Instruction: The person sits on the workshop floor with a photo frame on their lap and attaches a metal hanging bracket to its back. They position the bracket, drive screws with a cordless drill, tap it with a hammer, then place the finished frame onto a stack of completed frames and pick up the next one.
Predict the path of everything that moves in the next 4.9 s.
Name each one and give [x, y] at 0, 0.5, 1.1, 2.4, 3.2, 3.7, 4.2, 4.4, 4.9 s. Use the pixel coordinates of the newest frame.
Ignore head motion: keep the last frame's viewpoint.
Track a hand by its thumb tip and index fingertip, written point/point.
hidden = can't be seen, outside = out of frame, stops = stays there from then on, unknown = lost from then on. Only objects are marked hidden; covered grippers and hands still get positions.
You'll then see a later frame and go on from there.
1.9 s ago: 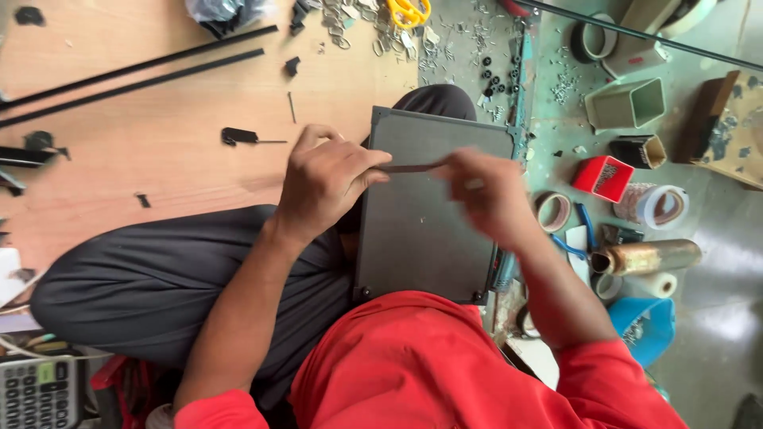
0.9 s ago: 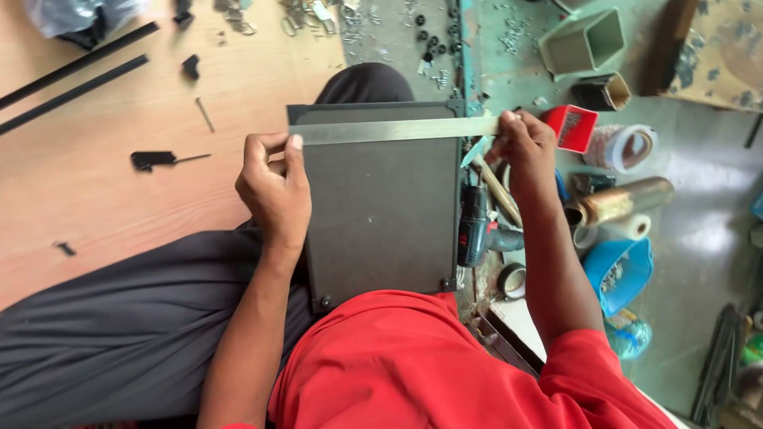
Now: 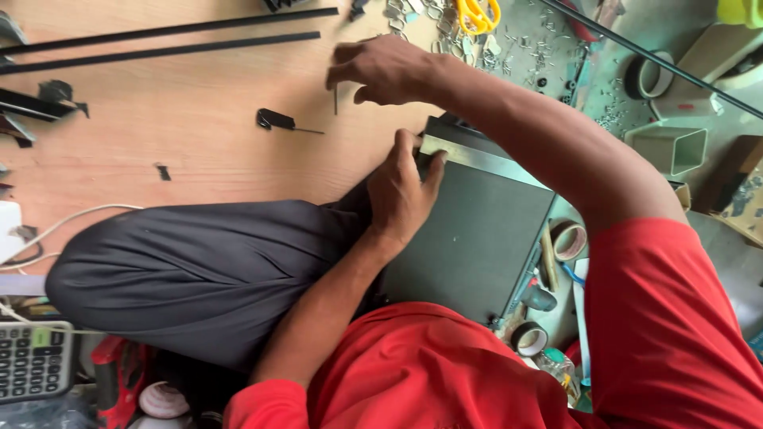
steel ruler: [489, 163] [489, 169] [497, 170] [492, 171] [494, 171] [231, 101] [250, 52] [252, 74] [312, 81]
long thin nail: [336, 98] [431, 56] [523, 157] [520, 160] [522, 157] [490, 67] hidden hidden hidden
left hand: [445, 156]/[419, 144] [451, 162]/[425, 153] [453, 163]/[428, 156] [453, 164]/[427, 159] [451, 163]/[425, 155] [108, 108]/[102, 106] [132, 117]/[78, 128] [161, 105]/[114, 85] [502, 164]/[510, 139]
right hand: [354, 101]/[328, 89] [435, 65]/[433, 54] [535, 169]/[541, 160] [530, 164]/[537, 159] [534, 166]/[542, 165] [509, 78]/[498, 69] [430, 47]/[435, 37] [435, 62]/[446, 53] [534, 162]/[544, 155]

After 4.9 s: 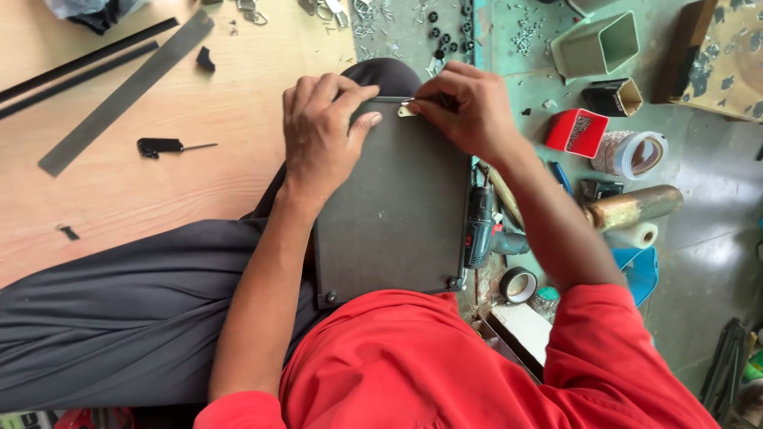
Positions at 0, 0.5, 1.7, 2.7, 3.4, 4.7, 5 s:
metal hanging bracket: [407, 107] [397, 108] [400, 108] [400, 101] [397, 106] [388, 111] [389, 110]
wooden-handled hammer: [501, 191] [501, 191] [501, 191] [501, 191] [506, 166] [482, 149] [476, 172]
left hand: [377, 118]/[372, 90] [387, 115]/[381, 97] [395, 113]/[393, 102] [407, 108]/[404, 106] [406, 111]/[406, 108] [370, 109]/[373, 99] [383, 117]/[385, 100]
right hand: [412, 107]/[419, 97] [402, 107]/[408, 97] [422, 114]/[425, 90] [443, 124]/[436, 108] [510, 179]/[516, 160] [495, 172]/[501, 156] [477, 162]/[483, 147]

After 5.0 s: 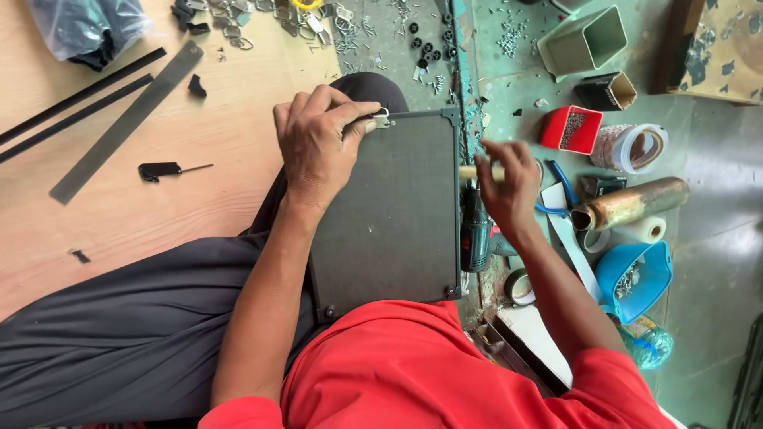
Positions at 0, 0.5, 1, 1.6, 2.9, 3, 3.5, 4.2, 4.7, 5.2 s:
wooden-handled hammer: [475, 172] [495, 132] stops
right hand: [474, 161]/[479, 146] [393, 142]/[390, 130] [527, 87]/[533, 77] [522, 50]/[528, 50] [394, 130]/[394, 120] [394, 129]/[393, 119] [441, 112]/[437, 98] [387, 127]/[393, 116] [418, 119]/[423, 115] [401, 126]/[403, 116]

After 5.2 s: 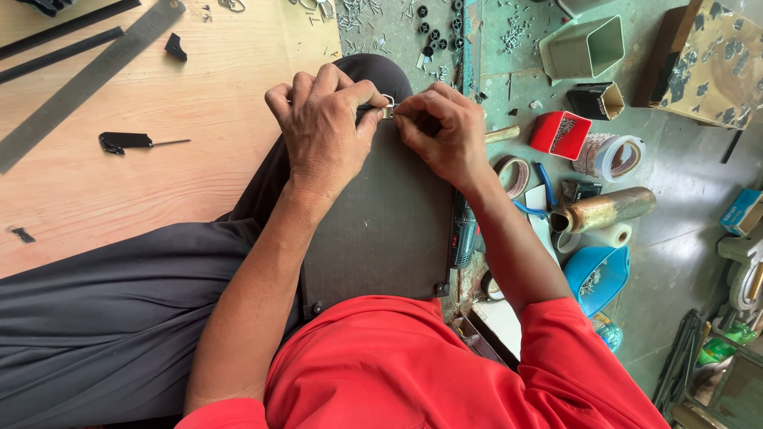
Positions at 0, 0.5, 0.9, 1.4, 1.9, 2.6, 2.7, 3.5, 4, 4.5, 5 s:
wooden-handled hammer: [498, 135] [498, 135] [498, 135] [498, 135] [498, 135] [472, 150] [482, 120] [525, 124] hidden hidden hidden
cordless drill: [464, 235] [464, 235] [464, 235] [464, 235] [464, 235] [464, 235] [464, 235] [464, 235] [464, 235] [550, 188] [498, 136]
left hand: [381, 113]/[378, 102] [384, 111]/[379, 103] [385, 111]/[379, 102] [384, 111]/[378, 103] [385, 112]/[381, 104] [383, 117]/[379, 107] [381, 116]/[378, 107] [379, 120]/[382, 109] [383, 121]/[385, 110] [382, 118]/[383, 107] [379, 115]/[392, 115]
right hand: [399, 119]/[403, 109] [394, 122]/[397, 111] [393, 119]/[396, 108] [391, 120]/[397, 108] [398, 120]/[407, 103] [475, 164]/[473, 145] [486, 153]/[488, 137] [508, 167]/[526, 145] [490, 269]/[487, 229] [526, 216]/[532, 198] [506, 169]/[504, 143]

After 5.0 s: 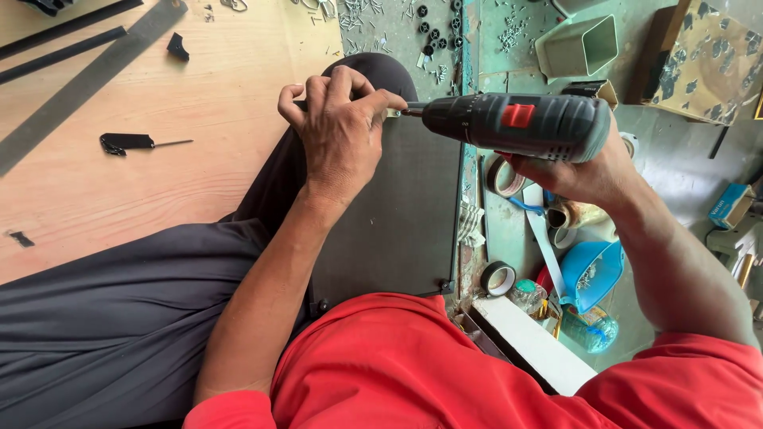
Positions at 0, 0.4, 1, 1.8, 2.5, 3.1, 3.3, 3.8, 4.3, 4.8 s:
long thin nail: [507, 82] [507, 82] [507, 82] [507, 82] [511, 93] [443, 101] [410, 104] [397, 96] [407, 106] [408, 115]
cordless drill: [513, 124] [499, 105] [475, 94] [503, 193] [479, 224] stops
left hand: [385, 110]/[399, 109] [383, 110]/[398, 105] [383, 110]/[384, 103] [394, 121]/[392, 105] [395, 125]/[399, 96] [394, 130]/[395, 105] [390, 128]/[391, 105] [390, 117]/[391, 96] [399, 113]/[395, 112] [400, 114]/[398, 112]
right hand: [512, 161]/[509, 135] [503, 151]/[500, 120] [510, 141]/[516, 113] [508, 206]/[516, 188] [505, 91]/[515, 90] [446, 106]/[447, 95] [411, 111]/[413, 101] [399, 110]/[397, 95] [469, 163]/[471, 150] [490, 175]/[494, 158]

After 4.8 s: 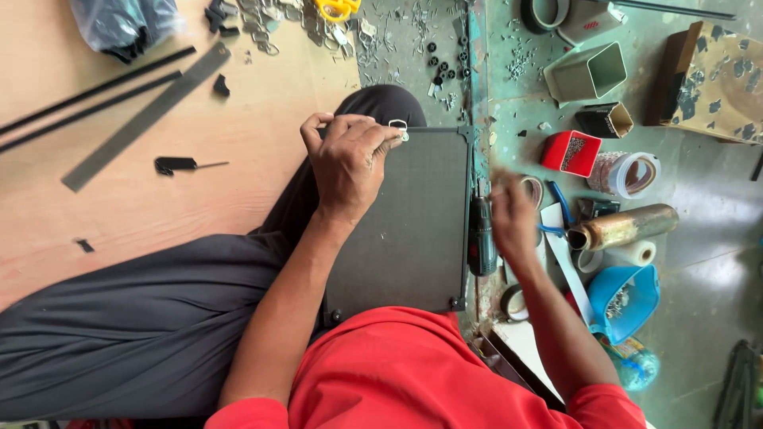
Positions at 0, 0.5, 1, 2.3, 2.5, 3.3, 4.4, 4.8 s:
black photo frame: [395, 222] [396, 224] [391, 218] [378, 216] [378, 216] [396, 220] stops
long thin nail: [397, 136] [395, 137] [398, 131] [235, 111] stops
wooden-handled hammer: hidden [478, 177] [513, 144] [482, 180] [482, 180] hidden hidden hidden
left hand: [397, 135]/[395, 134] [393, 138]/[391, 134] [391, 135]/[389, 134] [222, 104]/[219, 111] [214, 100]/[212, 106] [398, 161]/[401, 120] [400, 159]/[392, 119] [398, 165]/[391, 118]
right hand: [496, 190]/[500, 172] [501, 205]/[497, 169] [522, 190]/[523, 165] [511, 63]/[519, 59] [520, 61]/[523, 60] [420, 143]/[424, 139] [420, 137]/[421, 113] [486, 181]/[480, 157]

